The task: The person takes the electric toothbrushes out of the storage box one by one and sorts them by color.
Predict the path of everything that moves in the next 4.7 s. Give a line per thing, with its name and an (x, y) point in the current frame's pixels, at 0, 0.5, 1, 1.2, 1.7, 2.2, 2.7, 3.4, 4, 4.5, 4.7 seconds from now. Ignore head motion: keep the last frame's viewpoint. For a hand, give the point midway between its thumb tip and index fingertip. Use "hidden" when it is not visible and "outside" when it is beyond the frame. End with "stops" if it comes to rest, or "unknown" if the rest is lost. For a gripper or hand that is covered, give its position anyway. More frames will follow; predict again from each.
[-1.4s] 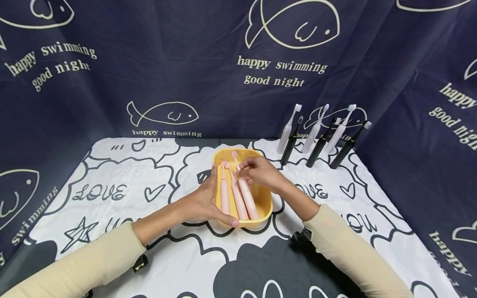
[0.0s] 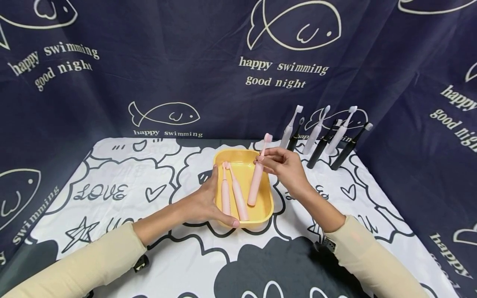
pink electric toothbrush: (258, 173) (268, 166) (279, 160) (283, 159) (301, 154) (318, 153) (333, 154) (347, 156) (353, 159) (357, 160) (357, 160)
right hand: (264, 157) (277, 150) (289, 144) (294, 142) (314, 138) (331, 139) (347, 140) (359, 144) (364, 147) (368, 149) (369, 150)

